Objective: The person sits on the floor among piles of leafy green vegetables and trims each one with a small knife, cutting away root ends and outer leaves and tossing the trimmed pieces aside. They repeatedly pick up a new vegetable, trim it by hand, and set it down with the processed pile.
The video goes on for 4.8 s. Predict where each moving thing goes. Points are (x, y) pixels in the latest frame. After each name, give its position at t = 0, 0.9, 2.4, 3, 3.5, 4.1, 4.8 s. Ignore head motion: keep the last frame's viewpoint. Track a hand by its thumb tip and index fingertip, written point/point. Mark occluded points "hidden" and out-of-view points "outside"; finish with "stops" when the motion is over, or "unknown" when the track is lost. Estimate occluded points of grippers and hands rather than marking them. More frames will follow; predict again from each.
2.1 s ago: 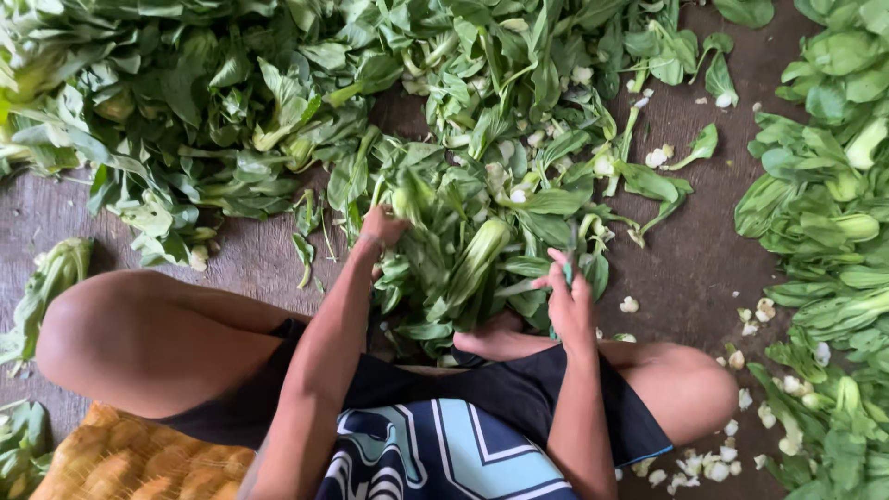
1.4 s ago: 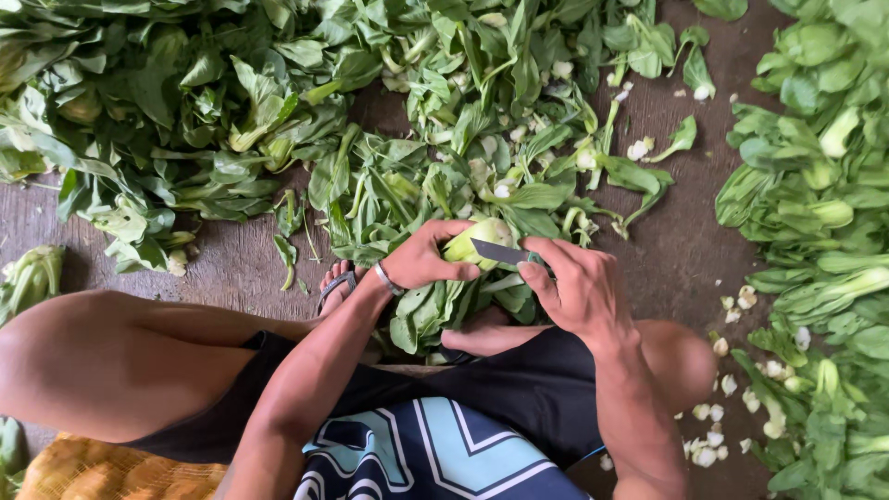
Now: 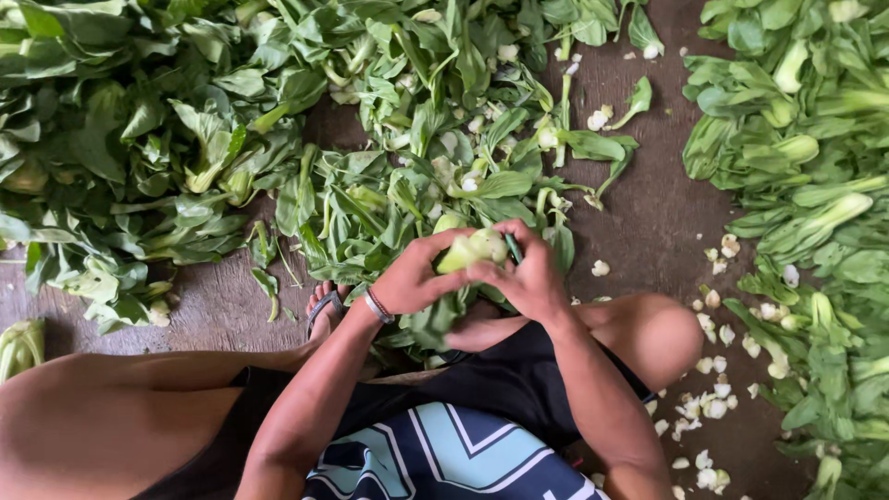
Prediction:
small knife with teal handle: (513, 247) (519, 239) (473, 262) (476, 261) (541, 227) (521, 246) (490, 251)
bok choy head: (467, 261) (474, 273) (681, 44) stops
bok choy head: (447, 226) (447, 226) (455, 247) (451, 250) (464, 267) (492, 249) hidden
left hand: (468, 274)/(477, 234) (395, 203)/(369, 179) (466, 281)/(451, 222) (460, 278)/(448, 231) (474, 307)/(457, 241) (456, 271)/(445, 246) (391, 249)/(362, 217)
right hand: (482, 266)/(491, 233) (505, 244)/(518, 229) (481, 267)/(493, 255) (487, 265)/(501, 249) (538, 236)/(537, 228) (483, 266)/(502, 222) outside

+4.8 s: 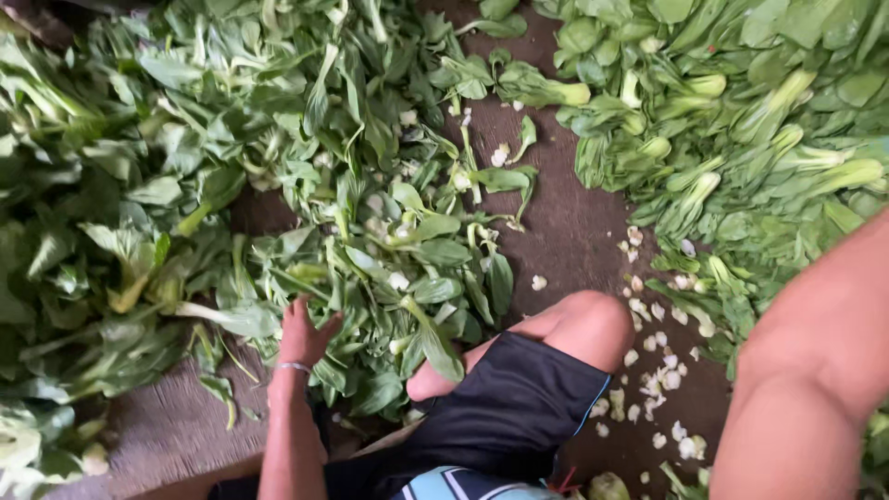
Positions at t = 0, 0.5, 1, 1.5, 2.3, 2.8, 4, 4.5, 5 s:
small knife with teal handle: (434, 295) (419, 302) (443, 301) (432, 314) (412, 280) (413, 283) (426, 282) (436, 259) (423, 288)
bok choy head: (174, 278) (174, 278) (174, 278) (121, 275) (170, 239) (409, 278) (422, 271) (406, 275) (382, 281)
left hand: (340, 317)/(305, 294) (221, 313)/(150, 331) (201, 314)/(161, 331) (200, 288)/(151, 290) (185, 252)/(137, 244) (381, 279)/(363, 257) (381, 278)/(381, 263) (419, 302)/(400, 247) (417, 299)/(379, 265)
right hand: (876, 60)/(886, 28) (423, 313)/(413, 304) (424, 304)/(418, 299) (420, 324)/(417, 319) (403, 287)/(399, 283) (388, 315)/(401, 260) (395, 297)/(402, 256) (411, 289)/(414, 260) (429, 291)/(433, 278)

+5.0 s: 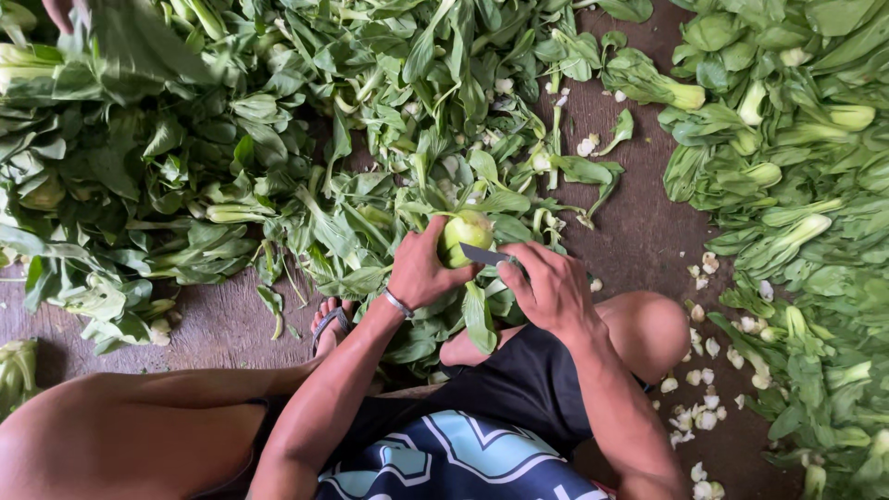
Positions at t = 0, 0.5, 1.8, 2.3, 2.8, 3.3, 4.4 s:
small knife with teal handle: (495, 258) (489, 264) (522, 253) (504, 257) (523, 237) (472, 264) (524, 251)
bok choy head: (465, 239) (468, 244) (492, 254) (473, 268) (433, 237) (454, 249) (426, 249)
left hand: (480, 269)/(451, 227) (474, 280)/(455, 245) (480, 284)/(470, 227) (481, 304)/(464, 239) (445, 255)/(446, 226) (468, 273)/(450, 245) (450, 264)/(427, 229)
right hand: (501, 263)/(506, 251) (492, 266)/(515, 253) (476, 279)/(502, 240) (472, 272)/(486, 249) (506, 251)/(518, 224) (468, 275)/(496, 267) (515, 252)/(515, 253)

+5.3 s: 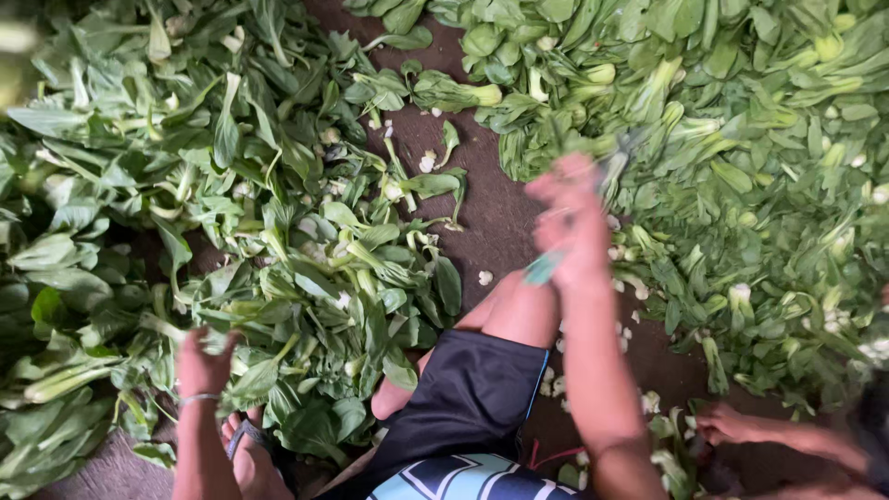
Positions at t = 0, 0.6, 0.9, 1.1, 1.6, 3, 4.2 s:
small knife with teal handle: (576, 222) (379, 318) (375, 318) (377, 328) (339, 276) (338, 294) (377, 274)
bok choy head: (69, 378) (69, 378) (63, 378) (64, 376) (207, 282) (309, 306) (335, 316)
left hand: (242, 332)/(211, 328) (96, 400)/(90, 413) (74, 356)/(75, 385) (77, 341)/(76, 374) (229, 292)/(192, 277) (333, 320)/(311, 290) (344, 316)/(349, 299)
right hand: (581, 200)/(563, 175) (360, 334)/(354, 325) (360, 333)/(356, 325) (361, 342)/(358, 333) (330, 288)/(326, 272) (346, 292)/(357, 281) (356, 289)/(362, 281)

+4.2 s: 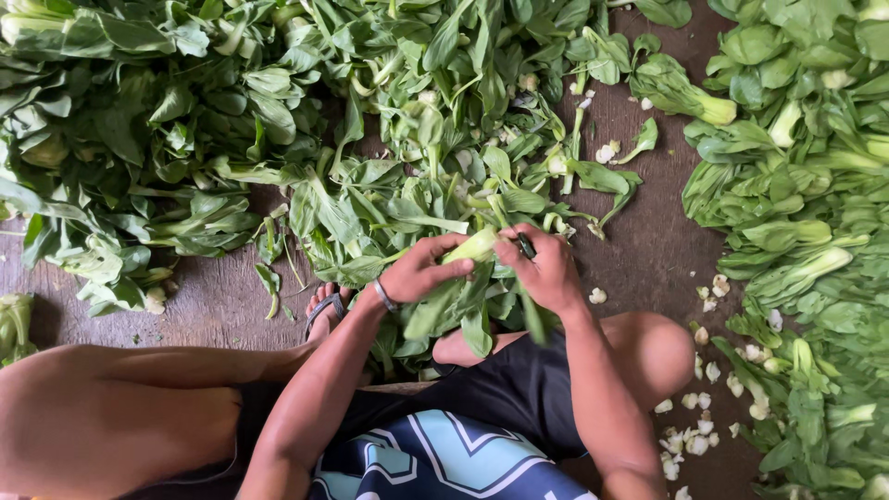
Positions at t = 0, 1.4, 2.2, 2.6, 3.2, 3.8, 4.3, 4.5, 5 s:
small knife with teal handle: (522, 244) (623, 214) (476, 225) (478, 251) (495, 225) (500, 231) (505, 224) (517, 222) (513, 242)
bok choy head: hidden (256, 168) (441, 205) (461, 235) (453, 252) (455, 246) (471, 243) (475, 254) (464, 259)
left hand: (472, 266)/(482, 252) (257, 148)/(255, 166) (457, 219)/(453, 196) (463, 260)/(459, 227) (456, 280)/(459, 248) (461, 245)/(461, 218) (470, 251)/(464, 201) (462, 247)/(468, 215) (454, 255)/(459, 236)
right hand: (498, 248)/(502, 242) (630, 185)/(613, 188) (479, 228)/(492, 218) (479, 255)/(498, 246) (507, 235)/(517, 226) (475, 264)/(474, 219) (474, 256)/(482, 216) (488, 251)/(484, 221) (484, 248)/(497, 234)

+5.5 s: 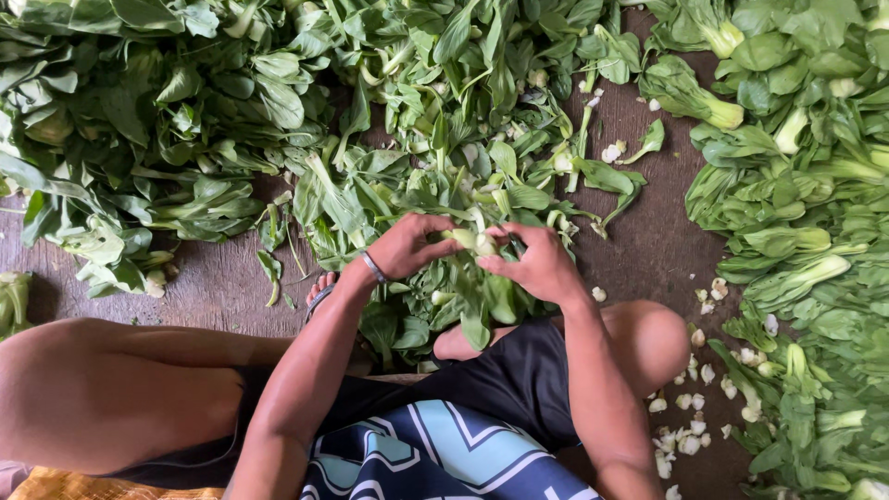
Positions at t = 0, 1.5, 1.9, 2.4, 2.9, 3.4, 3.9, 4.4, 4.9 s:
small knife with teal handle: (513, 243) (495, 230) (498, 252) (675, 256) (603, 205) (570, 184) (576, 205) (554, 238) (487, 251)
bok choy head: (481, 253) (461, 250) (483, 260) hidden hidden hidden hidden hidden hidden
bok choy head: (211, 208) (211, 208) (211, 208) (211, 208) (212, 199) (363, 122) (520, 250) (465, 224) (468, 234)
left hand: (455, 245)/(457, 242) (473, 271)/(474, 258) (484, 283)/(491, 255) (282, 191)/(280, 197) (190, 192)/(198, 202) (373, 153)/(374, 147) (491, 299)/(509, 240) (477, 251)/(468, 205) (468, 257)/(458, 212)
right hand: (484, 263)/(491, 234) (498, 244)/(499, 219) (480, 264)/(487, 240) (724, 211)/(712, 206) (590, 185)/(591, 172) (550, 176)/(552, 156) (563, 238)/(546, 200) (534, 239)/(537, 213) (492, 265)/(505, 245)

